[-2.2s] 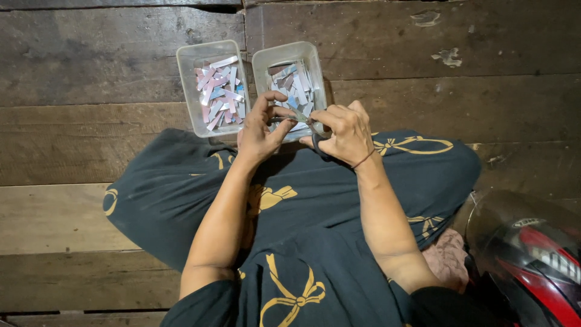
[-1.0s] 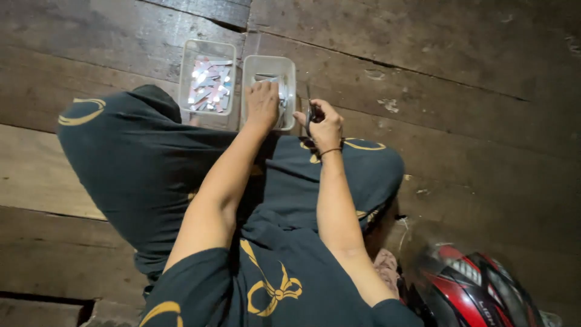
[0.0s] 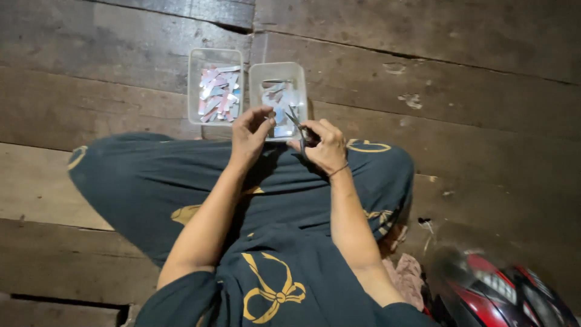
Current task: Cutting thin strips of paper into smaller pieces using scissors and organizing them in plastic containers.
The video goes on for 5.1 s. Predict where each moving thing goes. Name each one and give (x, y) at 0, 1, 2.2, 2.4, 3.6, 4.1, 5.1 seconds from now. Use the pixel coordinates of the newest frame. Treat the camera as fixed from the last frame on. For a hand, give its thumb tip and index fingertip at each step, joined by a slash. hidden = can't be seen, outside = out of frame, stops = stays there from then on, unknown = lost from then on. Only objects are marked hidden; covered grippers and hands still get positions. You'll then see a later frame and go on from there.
black-handled scissors: (300, 130) (287, 128) (293, 129) (290, 132) (293, 129) (296, 128) (290, 131)
left hand: (273, 119)/(271, 108) (278, 124)/(267, 114) (278, 126)/(270, 108) (277, 128)/(271, 108) (272, 121)/(261, 105) (271, 119)/(259, 113) (278, 127)/(269, 113)
right hand: (289, 142)/(302, 126) (277, 140)/(289, 123) (282, 142)/(294, 126) (280, 147)/(291, 128) (282, 145)/(292, 130) stops

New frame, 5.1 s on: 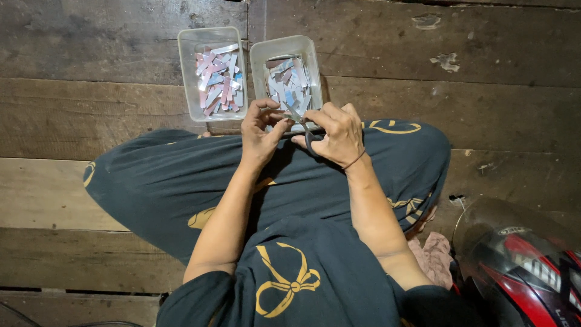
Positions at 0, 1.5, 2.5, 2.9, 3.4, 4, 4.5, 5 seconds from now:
black-handled scissors: (304, 125) (302, 129) (304, 129) (322, 110) (319, 107) (314, 116) (308, 122) (307, 124)
left hand: (290, 120)/(277, 106) (286, 127)/(281, 105) (286, 124)/(277, 105) (252, 92)/(251, 82) (281, 101)/(274, 82) (289, 112)/(284, 102) (295, 117)/(295, 113) (293, 119)/(295, 117)
right hand: (293, 139)/(304, 119) (295, 143)/(303, 124) (295, 140)/(304, 124) (305, 119)/(321, 105) (304, 120)/(318, 104) (300, 132)/(314, 114) (299, 136)/(309, 116) (299, 137)/(308, 119)

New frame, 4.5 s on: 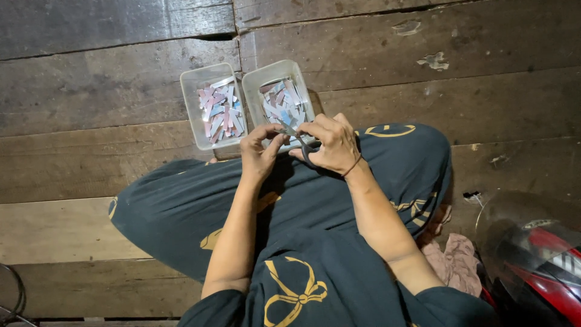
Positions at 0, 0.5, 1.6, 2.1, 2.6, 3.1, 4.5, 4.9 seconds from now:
thin paper strip: (284, 134) (285, 135) (278, 131) (281, 137) (278, 137) (272, 131) (282, 136) (282, 137)
left hand: (287, 134)/(286, 130) (286, 136)/(286, 133) (280, 133)/(271, 114) (283, 139)/(273, 119) (282, 140)/(271, 122) (269, 132)/(260, 127) (283, 139)/(269, 125) (283, 138)/(269, 127)

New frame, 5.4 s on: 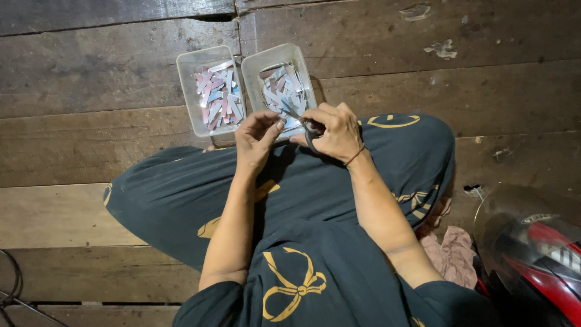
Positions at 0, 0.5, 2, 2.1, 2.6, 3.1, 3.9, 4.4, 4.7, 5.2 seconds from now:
black-handled scissors: (303, 123) (299, 131) (317, 110) (316, 108) (314, 115) (292, 135) (285, 147) stops
thin paper strip: hidden hidden hidden hidden hidden (265, 129) (271, 139) (272, 140) (272, 141) (267, 136)
left hand: (283, 124)/(276, 115) (280, 128)/(269, 114) (282, 107)/(282, 104) (290, 110)/(285, 107) (292, 114)/(292, 113) (269, 128)/(257, 112) (273, 142)/(258, 125) (273, 142)/(259, 129) (273, 140)/(258, 126) (268, 141)/(254, 118)
right hand: (294, 137)/(304, 120) (292, 147)/(300, 126) (300, 118)/(312, 105) (301, 118)/(312, 105) (301, 121)/(310, 109) (279, 150)/(289, 133) (274, 163)/(285, 140) (275, 164)/(286, 143) (280, 160)/(284, 141) (275, 166)/(288, 141)

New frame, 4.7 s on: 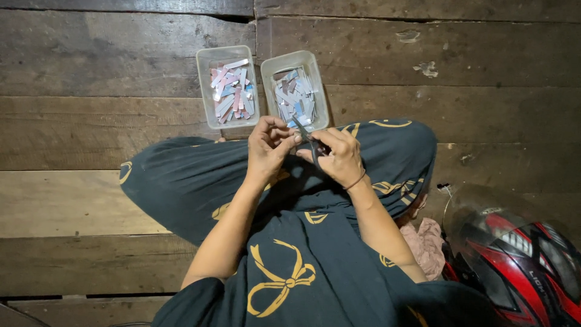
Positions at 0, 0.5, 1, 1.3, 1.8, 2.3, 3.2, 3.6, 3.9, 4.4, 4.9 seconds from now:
thin paper strip: (297, 136) (295, 132) (295, 137) (293, 134) (286, 130) (290, 140) (294, 142) (296, 142) (293, 137) stops
left hand: (298, 136)/(284, 123) (295, 136)/(284, 115) (295, 138)/(289, 119) (297, 137)/(289, 119) (284, 128)/(275, 121) (291, 130)/(281, 108) (295, 140)/(285, 121) (298, 138)/(285, 120) (295, 135)/(280, 116) (293, 138)/(286, 115) (293, 140)/(288, 119)

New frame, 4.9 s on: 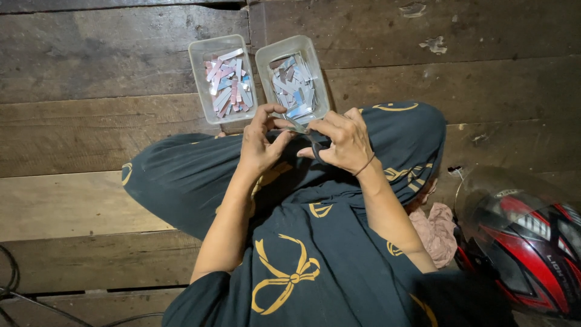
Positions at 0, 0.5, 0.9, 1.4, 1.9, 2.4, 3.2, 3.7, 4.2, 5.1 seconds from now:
black-handled scissors: (308, 133) (311, 134) (332, 116) (334, 116) (335, 115) (331, 117) (332, 110) (321, 129) (313, 127) (309, 126)
thin paper strip: (290, 129) (291, 128) (268, 92) hidden hidden hidden hidden hidden hidden hidden
thin paper strip: hidden hidden hidden hidden hidden hidden (302, 120) (289, 115) (293, 120) (296, 124)
left hand: (291, 132)/(284, 111) (291, 130)/(281, 110) (269, 100)/(271, 91) (288, 89)/(290, 96) (301, 104)/(297, 98) (293, 109)/(281, 80) (303, 124)/(300, 97) (293, 114)/(289, 108) (295, 122)/(292, 112) (298, 125)/(295, 120)
right hand: (297, 154)/(309, 131) (300, 148)/(312, 131) (316, 130)/(331, 114) (319, 129)/(333, 112) (321, 128)/(333, 111) (317, 129)/(330, 112) (312, 122)/(317, 112) (297, 134)/(308, 115) (301, 142)/(311, 121) (296, 144)/(308, 123)

